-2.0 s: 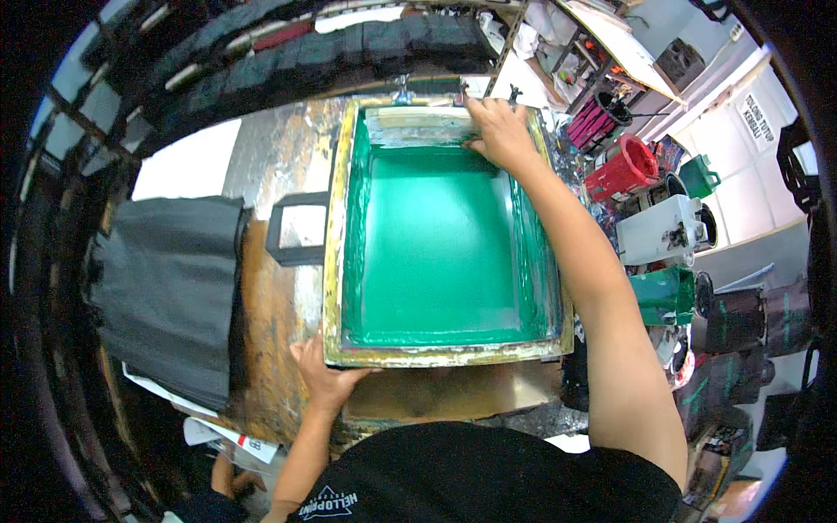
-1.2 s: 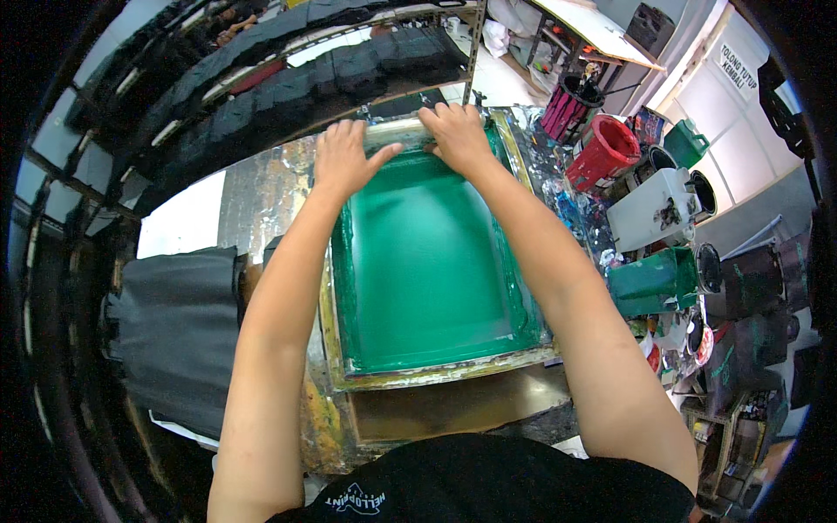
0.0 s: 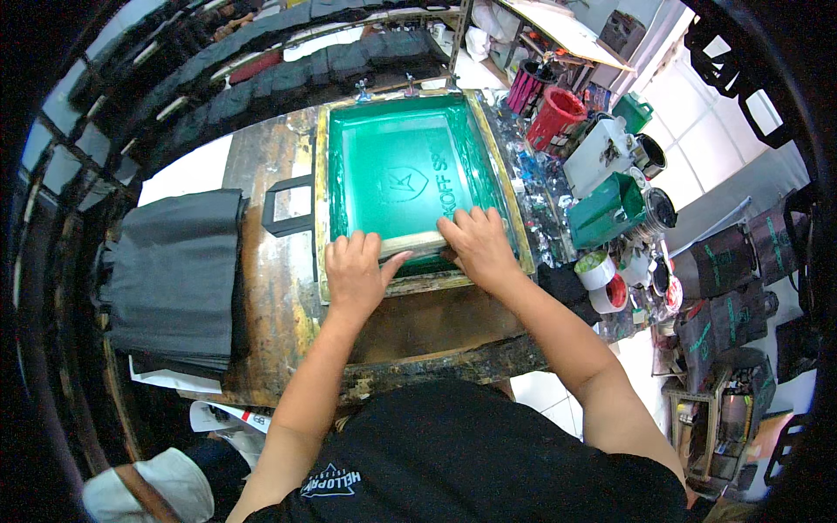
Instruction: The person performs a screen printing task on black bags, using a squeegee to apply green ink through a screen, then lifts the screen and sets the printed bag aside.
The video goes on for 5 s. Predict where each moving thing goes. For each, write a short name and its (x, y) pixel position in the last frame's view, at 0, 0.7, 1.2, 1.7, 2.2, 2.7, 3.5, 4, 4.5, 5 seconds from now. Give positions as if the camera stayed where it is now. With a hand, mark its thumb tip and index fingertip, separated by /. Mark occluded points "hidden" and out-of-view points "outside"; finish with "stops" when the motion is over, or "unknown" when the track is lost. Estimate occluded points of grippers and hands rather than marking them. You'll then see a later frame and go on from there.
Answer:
wooden squeegee: (412, 246) (408, 238) (400, 46) (383, 26) (373, 29) (377, 38) (372, 37) (380, 36) (380, 33) (367, 29)
green printing screen with wooden frame: (412, 187) (412, 176) (407, 104) (397, 81) (396, 81) (407, 81) (400, 88) (406, 85) (411, 82) (403, 75)
black tote bag: (288, 207) (288, 207) (288, 207) (382, 190) (179, 278) (148, 353) hidden hidden hidden hidden
black tote bag: (174, 277) (174, 277) (174, 277) (174, 277) (174, 277) (174, 277) (162, 266) (209, 231) (399, 198) (413, 196)
left hand: (408, 259)/(376, 247) (330, 305)/(289, 284) (328, 244)/(280, 212) (258, 198)/(255, 180) (101, 337)/(93, 329) (304, 230)/(295, 224) (216, 259)/(204, 264) (292, 209)/(286, 210) (460, 230)/(452, 203) (442, 253)/(432, 219)
right hand: (455, 246)/(446, 231) (441, 254)/(434, 206) (411, 28)/(446, 37) (398, 19)/(437, 14) (403, 22)/(439, 3) (419, 30)/(461, 20) (387, 32)/(431, 25) (400, 30)/(438, 26) (406, 30)/(448, 19) (392, 5)/outside

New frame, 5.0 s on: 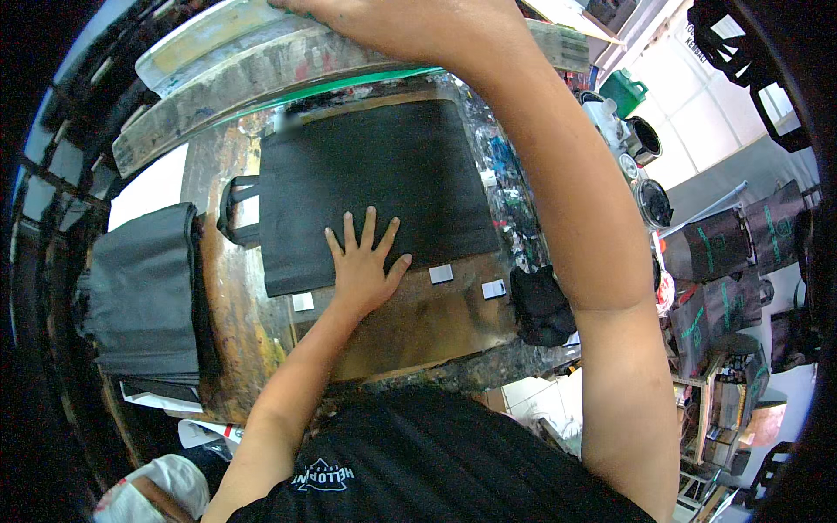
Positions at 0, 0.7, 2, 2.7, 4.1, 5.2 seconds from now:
wooden squeegee: (262, 29) (329, 177) (341, 134) (352, 114) (345, 98) (349, 108)
green printing screen with wooden frame: (333, 68) (337, 161) (369, 194) (372, 194) (373, 199) (364, 190)
black tote bag: (373, 194) (239, 209) stops
left hand: (405, 257)/(393, 220) (273, 260)/(237, 224) (334, 335)/(269, 290) (332, 324)/(268, 285) (329, 339)/(278, 304) (338, 114)/(308, 113)
right hand: outside (380, 190)/(397, 130) (379, 146)/(372, 117) (388, 132)/(383, 96) (379, 101)/(367, 72) (385, 108)/(373, 91)

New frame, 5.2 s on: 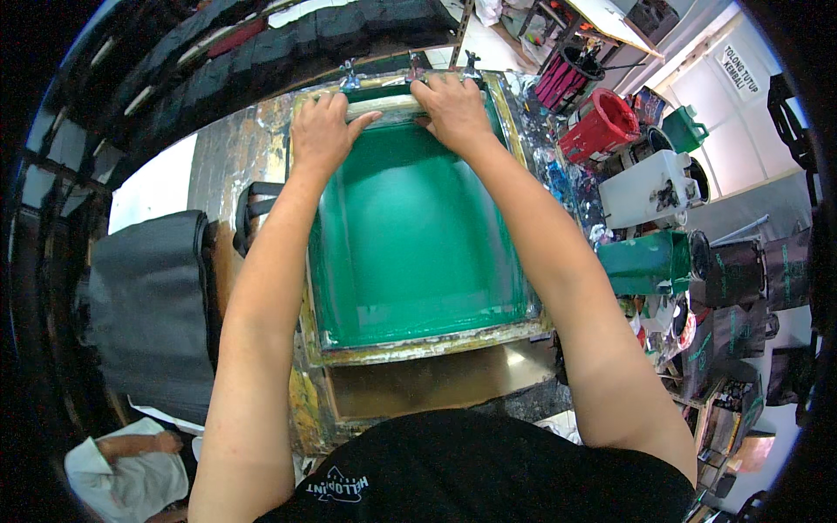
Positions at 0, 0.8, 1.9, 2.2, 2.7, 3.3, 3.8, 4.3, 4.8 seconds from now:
wooden squeegee: (388, 109) (412, 301) (405, 324) (337, 98) outside (314, 7) outside outside outside
green printing screen with wooden frame: (416, 220) (416, 220) (412, 214) (401, 159) (393, 65) (392, 90) (389, 75) (393, 74) (387, 62)
black tote bag: (255, 213) (255, 213) (255, 213) (255, 213) (410, 206) (233, 282) (160, 338) outside outside
left hand: (376, 115)/(338, 111) (401, 316)/(356, 315) (330, 354)/(276, 322) (239, 263)/(162, 236) (313, 297)/(281, 267) (103, 311)/(96, 288) (105, 389)/(94, 393) (218, 310)/(197, 311) (188, 312)/(177, 320)
right hand: (430, 112)/(418, 91) (464, 296)/(454, 283) (456, 330)/(449, 302) (423, 84)/(482, 33) outside outside outside outside outside

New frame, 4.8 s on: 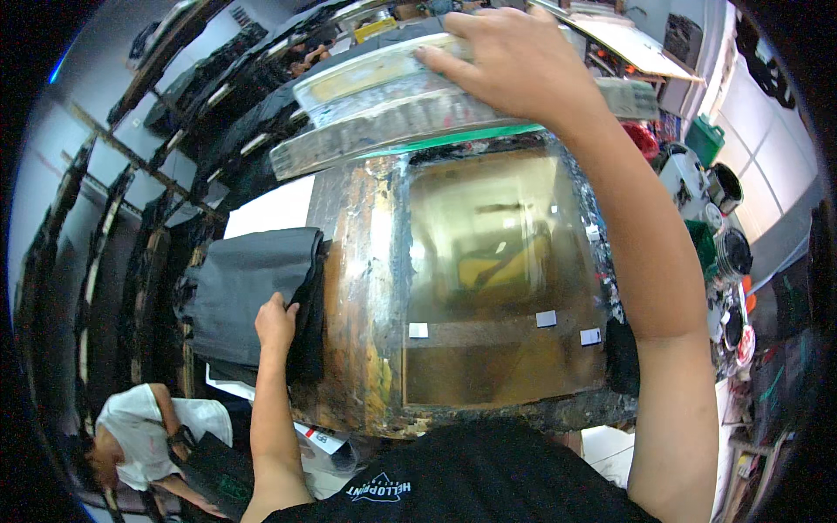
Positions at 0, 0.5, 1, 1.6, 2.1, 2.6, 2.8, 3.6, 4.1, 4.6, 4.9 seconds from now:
wooden squeegee: (399, 75) (405, 74) (389, 83) (400, 86) (409, 89) (471, 274) (477, 278) (462, 173) (458, 147) (461, 150) (465, 184)
green printing screen with wooden frame: (451, 122) (454, 117) (452, 120) (463, 121) (459, 124) (475, 228) (478, 230) (481, 244) stops
black tote bag: (255, 290) (305, 270) (453, 237) (491, 245) (365, 245) stops
left hand: (293, 304)/(282, 308) (369, 265)/(365, 263) (502, 276)/(495, 248) (526, 305)/(529, 277) (425, 245)/(403, 218) (430, 343)/(391, 310) (435, 349)/(389, 311) (429, 366)/(391, 326) (431, 329)/(389, 274) (456, 153)/(424, 149) (457, 191)/(424, 186)
right hand: (429, 53)/(463, 36) (434, 48)/(462, 40) (425, 42)/(464, 50) (417, 25)/(481, 48) (430, 62)/(481, 62) (519, 285)/(512, 249) (526, 298)/(518, 259) (498, 181)/(485, 153) (492, 153)/(480, 126) (492, 158)/(481, 134) (495, 192)/(490, 169)

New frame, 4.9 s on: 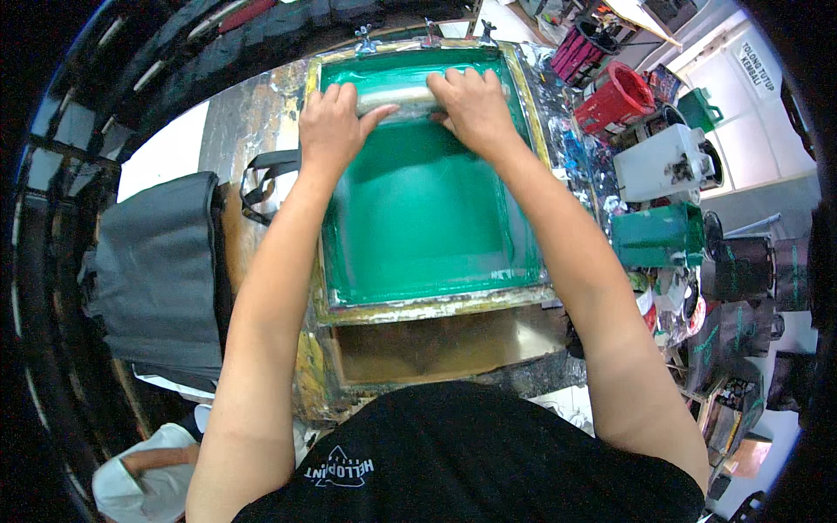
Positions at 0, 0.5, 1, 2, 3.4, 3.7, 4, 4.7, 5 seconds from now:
wooden squeegee: (403, 102) (425, 275) (423, 279) outside outside outside outside outside outside
green printing screen with wooden frame: (429, 183) (429, 183) (415, 176) (414, 17) (396, 19) (393, 10) stops
black tote bag: (268, 183) (268, 183) (268, 183) (423, 167) (155, 322) stops
left hand: (391, 111)/(347, 105) (420, 284)/(370, 280) (362, 312)/(318, 273) (339, 260)/(288, 223) (323, 261)/(310, 251) (324, 260)/(312, 250) (229, 235)/(207, 230) (228, 271)/(204, 277) (199, 263)/(194, 269)
right hand: (441, 113)/(438, 85) (483, 267)/(471, 252) (483, 291)/(463, 267) outside outside outside outside outside outside

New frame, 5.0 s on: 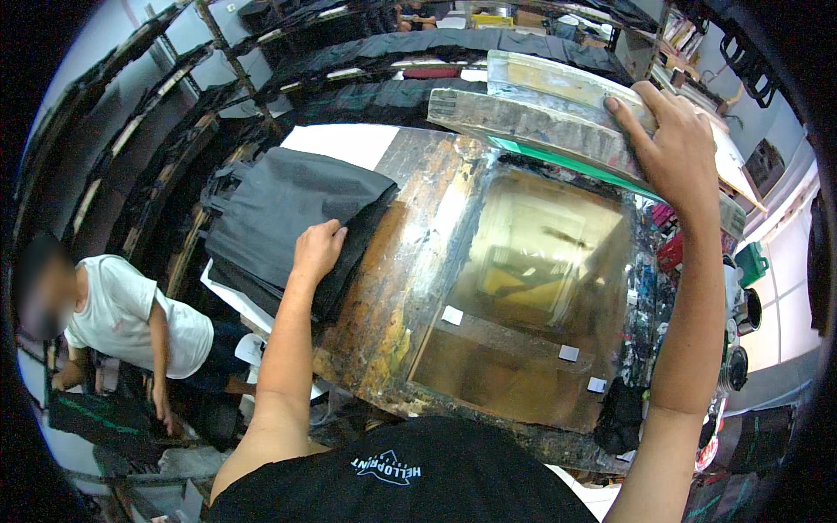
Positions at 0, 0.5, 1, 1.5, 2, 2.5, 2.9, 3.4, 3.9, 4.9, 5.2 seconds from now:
wooden squeegee: (572, 82) (568, 86) hidden hidden hidden (527, 281) (520, 314) (537, 209) (546, 168) (552, 179) (543, 223)
green printing screen with wooden frame: (572, 139) (570, 142) (572, 154) (583, 158) (566, 155) (541, 247) (543, 260) (536, 272) (536, 267) stops
black tote bag: (294, 216) (467, 244) (513, 242) (473, 229) (429, 216) stops
left hand: (349, 231)/(338, 233) (558, 275)/(550, 261) (551, 306)/(552, 266) unknown
right hand: (614, 105)/(639, 96) (607, 96)/(636, 108) (609, 76)/(636, 93) (611, 78)/(639, 106) (598, 99)/(632, 120) (567, 314)/(577, 277) (560, 342)/(563, 306) (569, 235)/(570, 202) (572, 188)/(571, 154) (576, 198)/(574, 173) (570, 244)/(572, 221)

